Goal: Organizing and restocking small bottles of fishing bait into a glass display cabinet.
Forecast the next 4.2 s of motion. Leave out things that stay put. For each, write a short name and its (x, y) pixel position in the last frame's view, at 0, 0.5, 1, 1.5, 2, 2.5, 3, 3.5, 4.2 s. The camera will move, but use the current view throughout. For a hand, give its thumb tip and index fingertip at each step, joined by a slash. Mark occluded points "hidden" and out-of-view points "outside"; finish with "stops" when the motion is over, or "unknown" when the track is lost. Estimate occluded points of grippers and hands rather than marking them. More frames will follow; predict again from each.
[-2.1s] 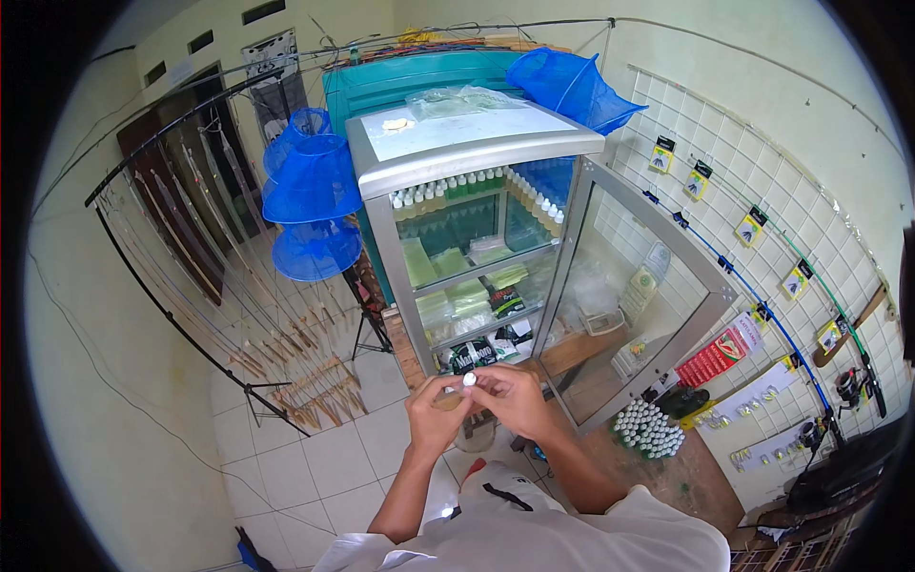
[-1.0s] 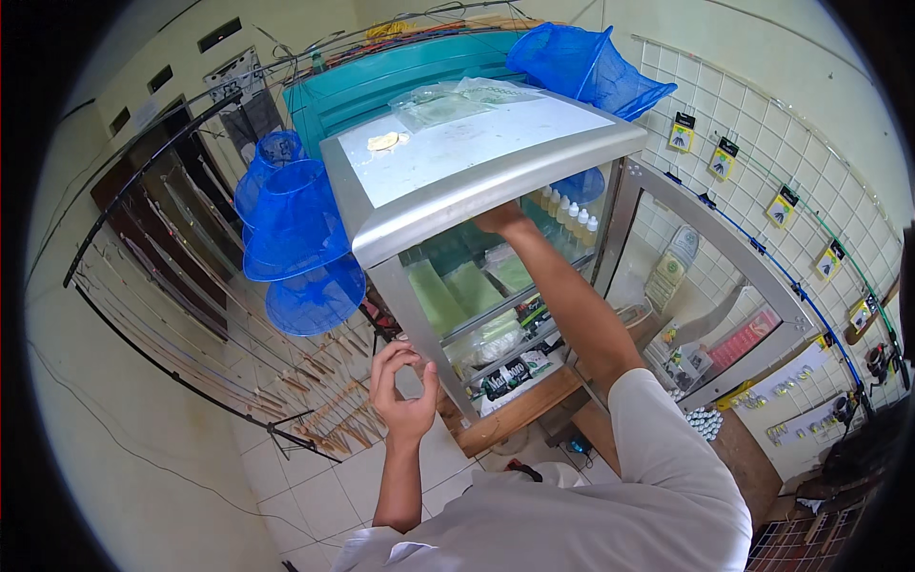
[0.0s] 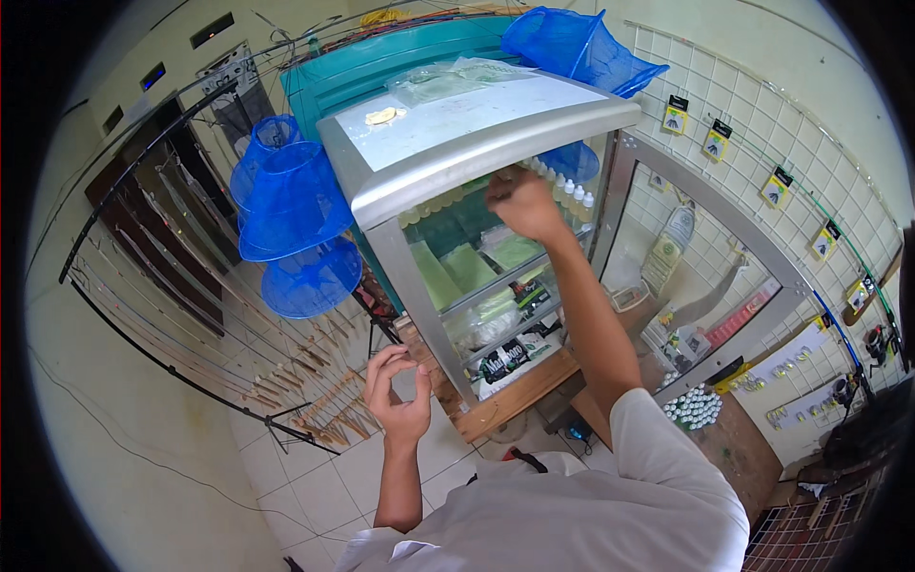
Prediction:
metal-framed glass cabinet door: (686, 275) (686, 275) (686, 275) (652, 289) (557, 287) (511, 271) (496, 281) stops
left hand: (418, 368)/(411, 364) (488, 425)/(478, 423) (590, 451)/(588, 444) (614, 470)/(617, 443) (538, 437)/(516, 406) (507, 438)/(467, 401) (539, 442)/(533, 420) (630, 421)/(633, 402) (668, 399)/(665, 384)
right hand: (487, 201)/(490, 190) (644, 418)/(647, 404) (725, 372)/(706, 361) (694, 384)/(661, 386) (558, 387)/(532, 387) (495, 387)/(478, 360) (569, 427)/(555, 415) (651, 432)/(639, 421) (696, 392)/(693, 386)

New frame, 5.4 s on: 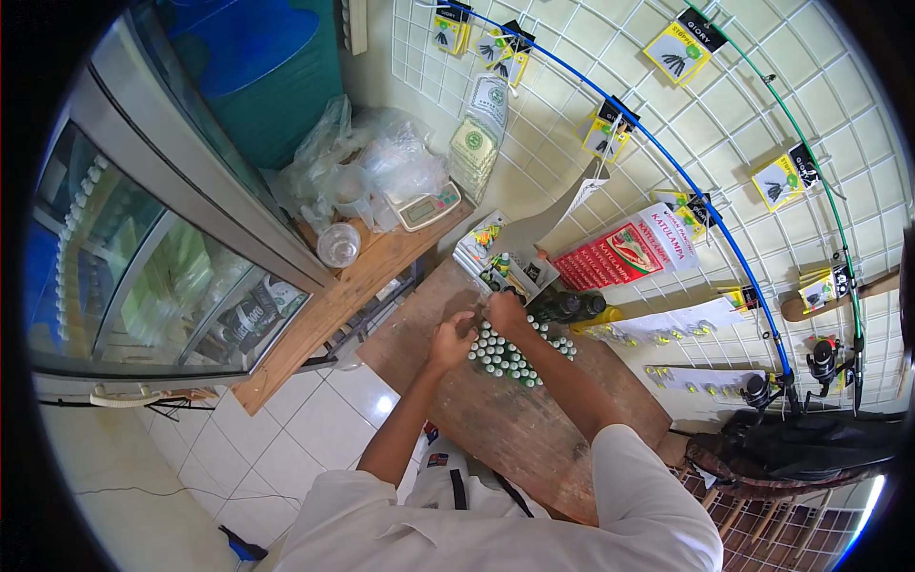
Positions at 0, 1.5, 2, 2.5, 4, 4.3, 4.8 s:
metal-framed glass cabinet door: (164, 279) (147, 277) (149, 300) (302, 259) (188, 323) stops
small white-capped bait bottle: (483, 305) (243, 445) (220, 449) (236, 435) (168, 292) hidden hidden
left hand: (476, 330)/(471, 312) (255, 450)/(245, 435) (232, 454)/(223, 441) (249, 445)/(241, 429) (200, 415)/(167, 385) (162, 380)/(125, 358) (149, 377)/(128, 361)
right hand: (489, 311)/(493, 308) (170, 372)/(162, 334) (200, 395)/(193, 369) (387, 436)/(390, 382) (169, 323)/(174, 301) (178, 111)/(186, 92) (199, 119)/(204, 78)

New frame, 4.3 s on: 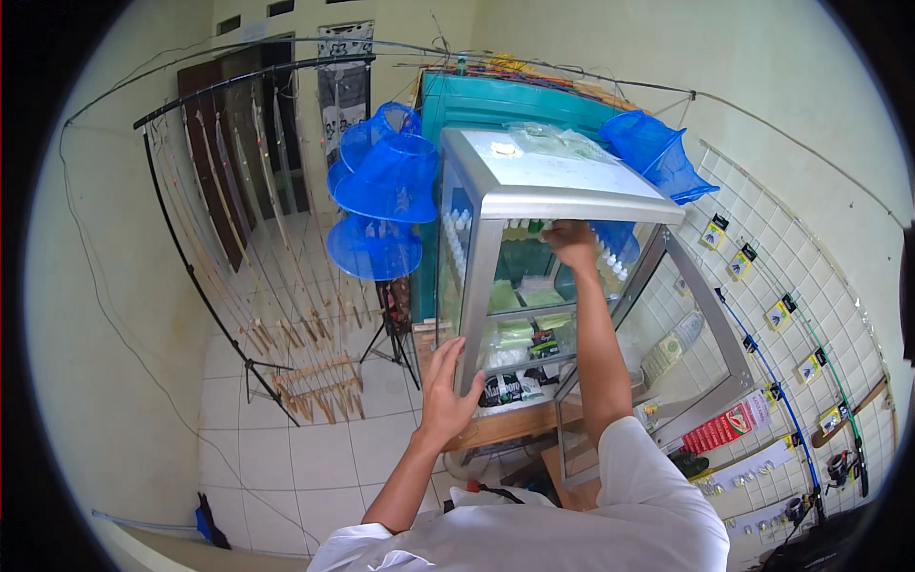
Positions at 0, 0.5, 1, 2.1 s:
metal-framed glass cabinet door: (662, 350) (662, 350) (662, 350) (636, 362)
left hand: (478, 374)/(462, 339) (465, 365)/(458, 342) (450, 378)/(439, 352) (552, 471)/(555, 445)
right hand: (546, 233)/(552, 225) (522, 239)/(529, 212) (522, 249)/(528, 240) (646, 460)/(638, 449)

